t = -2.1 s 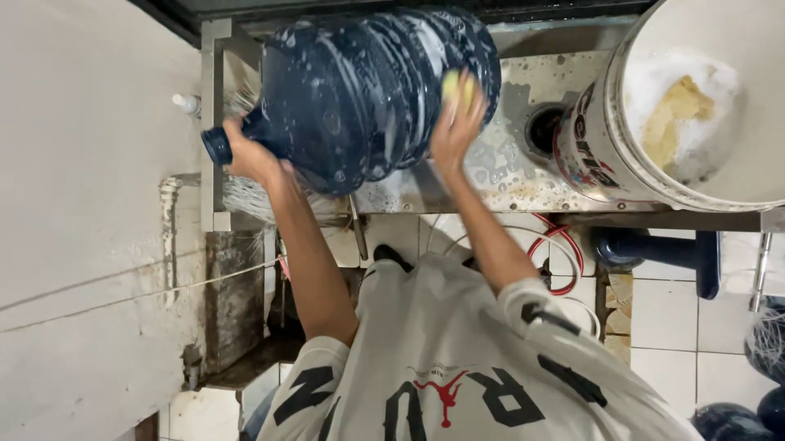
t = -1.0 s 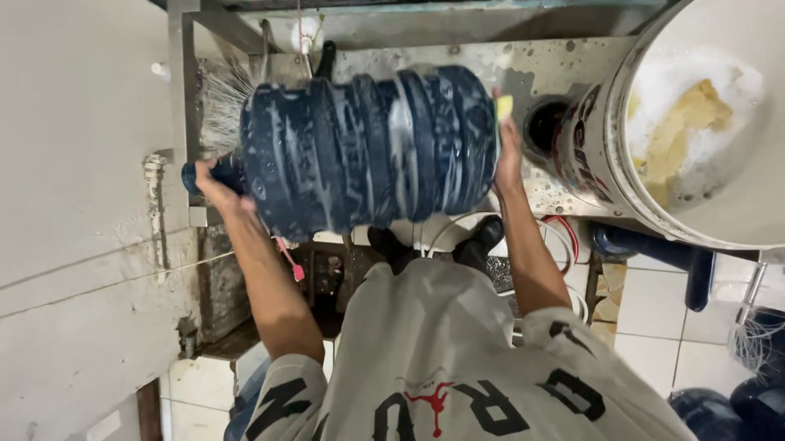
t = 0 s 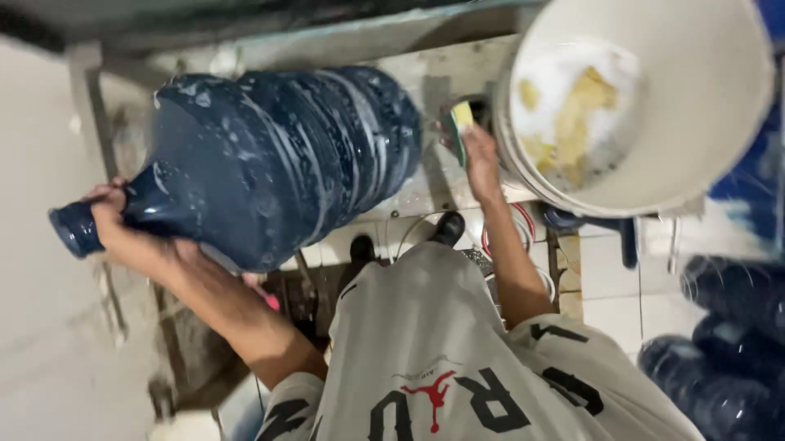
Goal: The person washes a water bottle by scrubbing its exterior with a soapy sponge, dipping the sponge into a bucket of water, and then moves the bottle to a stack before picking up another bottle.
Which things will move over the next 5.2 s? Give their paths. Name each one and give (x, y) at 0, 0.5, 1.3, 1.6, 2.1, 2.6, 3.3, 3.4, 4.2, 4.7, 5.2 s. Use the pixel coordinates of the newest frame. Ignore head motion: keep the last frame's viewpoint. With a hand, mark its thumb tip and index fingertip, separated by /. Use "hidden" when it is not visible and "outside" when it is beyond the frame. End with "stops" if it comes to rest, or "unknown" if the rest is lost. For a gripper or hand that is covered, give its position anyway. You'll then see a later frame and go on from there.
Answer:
blue water jug: (270, 159) (325, 174) (582, 404) outside outside outside outside outside outside stops
yellow and green sponge: (460, 123) (590, 149) hidden hidden hidden hidden hidden hidden hidden hidden hidden
left hand: (113, 198)/(107, 197) (260, 230)/(218, 216) outside outside outside outside outside outside outside outside outside
right hand: (457, 135)/(449, 133) (597, 182)/(617, 182) outside outside outside outside outside outside outside outside outside

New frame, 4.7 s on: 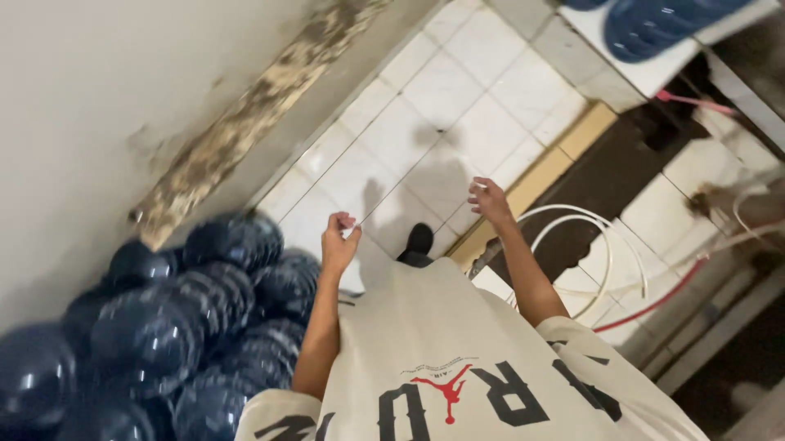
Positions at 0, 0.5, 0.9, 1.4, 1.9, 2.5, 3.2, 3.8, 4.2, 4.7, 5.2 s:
blue water jug with label: hidden hidden outside outside outside outside (511, 61) (548, 205) (630, 246) outside outside
left hand: (358, 229)/(347, 218) (396, 113)/(391, 101) outside outside outside outside outside (691, 149)/(727, 158) outside outside outside
right hand: (474, 188)/(474, 182) (537, 131)/(535, 128) outside outside outside outside (530, 66)/(520, 89) (586, 220)/(582, 221) (727, 289)/(700, 279) outside outside

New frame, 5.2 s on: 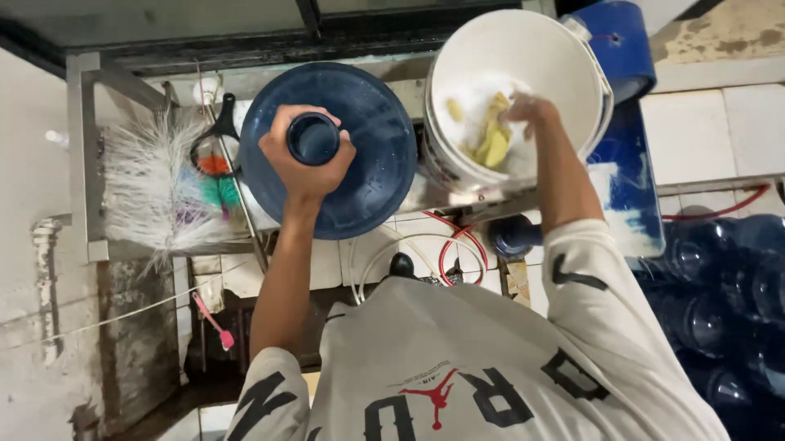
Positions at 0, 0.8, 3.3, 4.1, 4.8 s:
yellow and green sponge: (494, 147) (490, 128) (243, 151) (274, 95) (450, 89)
blue water jug with label: (328, 149) (300, 46) (306, 112) (300, 103) (309, 116)
left hand: (344, 132)/(323, 117) (328, 51)/(304, 29) (339, 90)/(299, 32) (308, 113)/(271, 81) (344, 79)/(308, 60)
right hand: (499, 122)/(503, 111) (506, 143)/(515, 142) (305, 169)/(290, 144) (332, 127)/(345, 94) (481, 113)/(477, 114)

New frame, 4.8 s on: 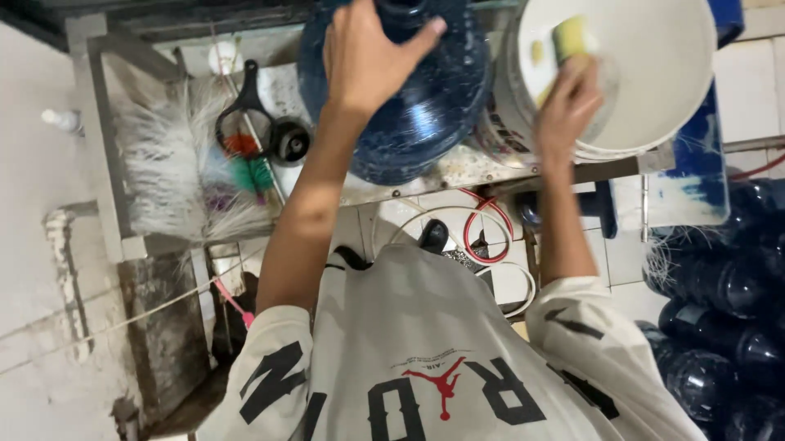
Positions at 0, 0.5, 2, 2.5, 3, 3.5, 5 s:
yellow and green sponge: (570, 40) hidden (275, 65) (335, 74) (366, 68) (410, 83) (409, 56)
blue water jug with label: (395, 80) (381, 100) (298, 111) (301, 117) (305, 125) (304, 132) (309, 126)
left hand: (433, 32)/(384, 8) (290, 94)/(266, 78) (177, 121)/(171, 121) (171, 146)/(170, 142) (170, 165)/(173, 160) (173, 179)/(164, 177) (169, 157)/(163, 152)
right hand: (569, 71)/(558, 72) (555, 61)/(559, 68) (288, 97)/(275, 71) (339, 95)/(347, 71) (374, 89)/(374, 74) (410, 101)/(411, 90) (413, 68)/(411, 54)

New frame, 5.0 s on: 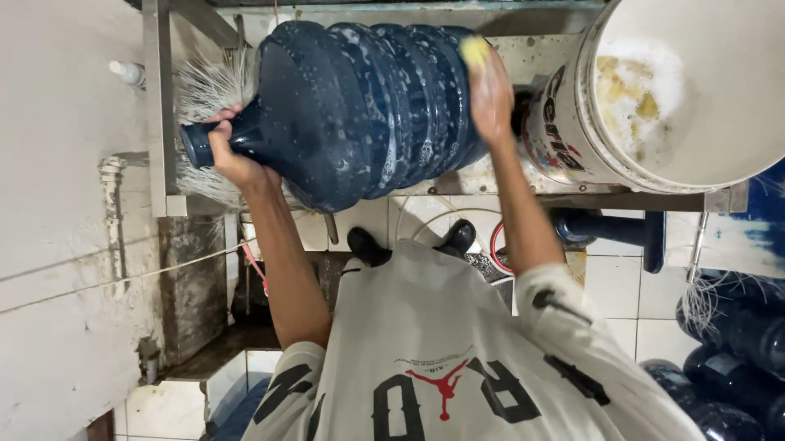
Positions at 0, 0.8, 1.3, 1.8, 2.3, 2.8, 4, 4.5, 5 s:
yellow and green sponge: (475, 51) (382, 154) (320, 173) (347, 166) (413, 132) (439, 115) (504, 57) (454, 72) (420, 110)
left hand: (224, 126)/(220, 121) (220, 126)/(218, 126) (218, 114)/(224, 112) (213, 142)/(220, 137) (211, 150)/(219, 146) (212, 168)/(221, 161) (207, 133)/(210, 123) (213, 137)/(213, 131) (233, 136)/(227, 126)
right hand: (477, 65)/(478, 49) (380, 150)/(374, 120) (316, 186)/(299, 179) (339, 165)/(335, 145) (401, 134)/(407, 110) (428, 119)/(441, 94) (503, 61)/(512, 55) (455, 87)/(451, 70) (421, 120)/(416, 92)

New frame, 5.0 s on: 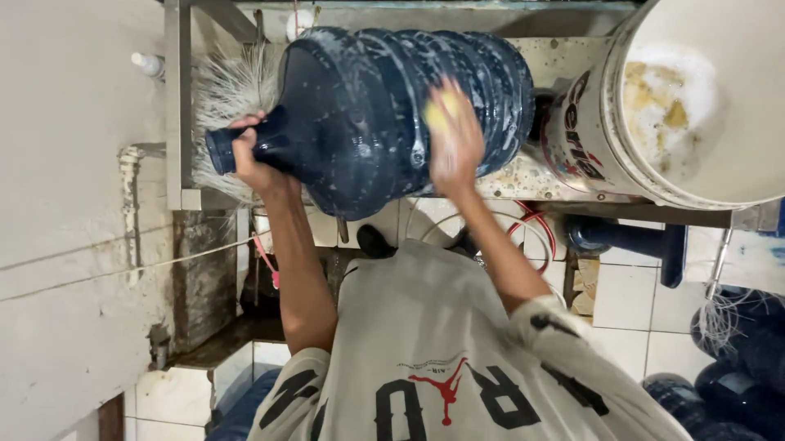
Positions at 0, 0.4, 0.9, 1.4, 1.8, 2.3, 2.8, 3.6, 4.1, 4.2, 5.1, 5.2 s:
yellow and green sponge: (438, 114) (406, 169) (365, 189) (468, 118) (481, 145) (515, 96) (507, 109) (424, 51) (358, 71) (359, 171) (437, 87) (446, 161)
blue water jug with label: (392, 116) (395, 114) (396, 109) (386, 110) (384, 111) (374, 118) (372, 119) (386, 122) (395, 120) (390, 115) (372, 112) (369, 116)
left hand: (250, 133)/(244, 123) (254, 127)/(250, 119) (260, 124)/(256, 114) (241, 126)/(247, 124) (229, 141)/(239, 135) (225, 166)/(235, 162) (222, 156)/(230, 151) (233, 143)/(242, 132) (249, 133)/(248, 128) (242, 132)/(242, 125) (225, 143)/(233, 133) (215, 147)/(224, 142)
right hand: (439, 123)/(435, 95) (399, 173)/(395, 144) (368, 196)/(362, 169) (452, 126)/(469, 104) (471, 149)/(490, 137) (509, 105)/(504, 96) (509, 117)/(494, 124) (435, 78)/(433, 60) (362, 96)/(345, 76) (351, 181)/(334, 176) (431, 108)/(446, 92) (430, 166)/(449, 144)

